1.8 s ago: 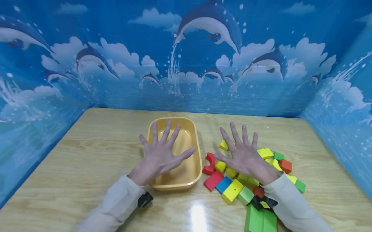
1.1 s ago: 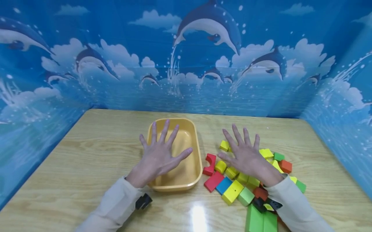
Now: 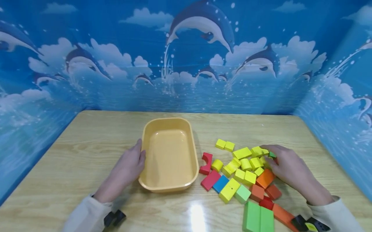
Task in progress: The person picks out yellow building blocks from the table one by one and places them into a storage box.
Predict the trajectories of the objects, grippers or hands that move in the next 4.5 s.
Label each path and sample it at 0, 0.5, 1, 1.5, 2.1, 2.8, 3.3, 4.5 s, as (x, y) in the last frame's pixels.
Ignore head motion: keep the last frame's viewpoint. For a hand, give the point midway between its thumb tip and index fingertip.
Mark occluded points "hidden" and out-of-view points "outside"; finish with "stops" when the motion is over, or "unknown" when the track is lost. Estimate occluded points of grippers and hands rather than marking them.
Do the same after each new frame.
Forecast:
tan plastic storage box: (169, 155) (169, 154) (169, 154) (169, 154) (168, 154) (168, 154) (168, 154) (175, 165)
long yellow arch block: (277, 168) (277, 168) (277, 169) (277, 168) (270, 159) (230, 154) (190, 160) (177, 199)
left hand: (141, 144) (142, 145) (142, 146) (143, 147) (143, 158) (142, 156) (143, 160) (147, 168)
right hand: (262, 153) (284, 170) (280, 176) (281, 173) (274, 165) (234, 160) (194, 164) (183, 199)

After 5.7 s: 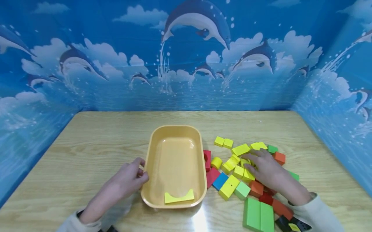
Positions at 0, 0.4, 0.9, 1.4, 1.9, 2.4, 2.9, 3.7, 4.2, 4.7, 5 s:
yellow cube block: hidden hidden hidden (253, 166) (246, 160) (206, 161) (169, 179) (162, 186) stops
right hand: (242, 162) (242, 167) (242, 171) (242, 169) (242, 164) (202, 163) (166, 180) (160, 185) (170, 177) (225, 153) (259, 157)

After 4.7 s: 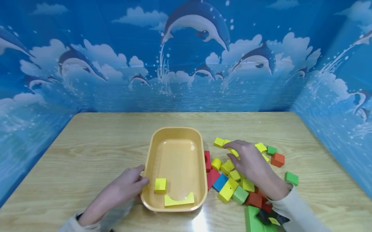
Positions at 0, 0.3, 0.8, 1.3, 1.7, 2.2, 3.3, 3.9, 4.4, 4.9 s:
small yellow square block: (266, 159) (266, 159) (260, 158) (257, 158) (255, 157) (247, 151) (190, 173) (176, 185) stops
right hand: (225, 154) (258, 158) (258, 160) (260, 165) (260, 162) (253, 159) (193, 181) (180, 191) (180, 190) (180, 188)

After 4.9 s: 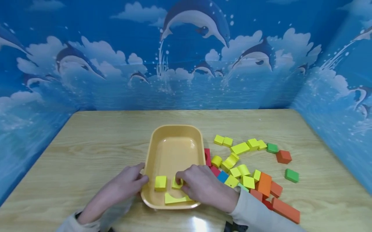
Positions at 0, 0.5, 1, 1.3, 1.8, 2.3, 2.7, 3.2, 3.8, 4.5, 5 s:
short yellow arch block: (230, 162) (230, 162) (230, 162) (230, 162) (228, 162) (225, 163) (225, 162) (219, 152) (191, 167) (190, 179) (191, 178)
right hand: (180, 186) (180, 186) (179, 184) (186, 170) (216, 157) (223, 163) (225, 163) (216, 154) (188, 170) (188, 180) (193, 162)

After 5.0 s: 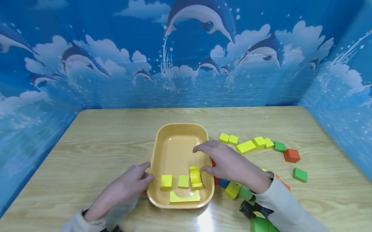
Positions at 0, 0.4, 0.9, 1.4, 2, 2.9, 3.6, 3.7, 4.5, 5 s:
yellow cube block: (260, 142) (260, 142) (260, 142) (258, 141) (255, 138) (221, 141) (184, 165) (185, 164) (182, 173) (182, 172)
left hand: (154, 172) (154, 172) (153, 172) (154, 172) (154, 172) (154, 179) stops
right hand: (198, 161) (236, 139) (256, 138) (258, 142) (254, 138) (222, 142) (186, 170) (184, 170) (184, 175) (205, 149)

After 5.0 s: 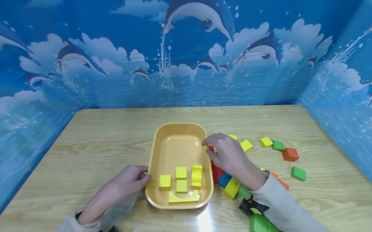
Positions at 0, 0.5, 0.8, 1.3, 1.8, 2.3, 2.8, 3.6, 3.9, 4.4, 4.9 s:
small yellow square block: (233, 137) (233, 137) (231, 139) (231, 140) (231, 143) (226, 138) (212, 132) (195, 159) stops
right hand: (204, 149) (224, 138) (229, 141) (230, 142) (230, 144) (223, 139) (210, 134) (195, 160) (195, 159) (201, 149) (224, 136)

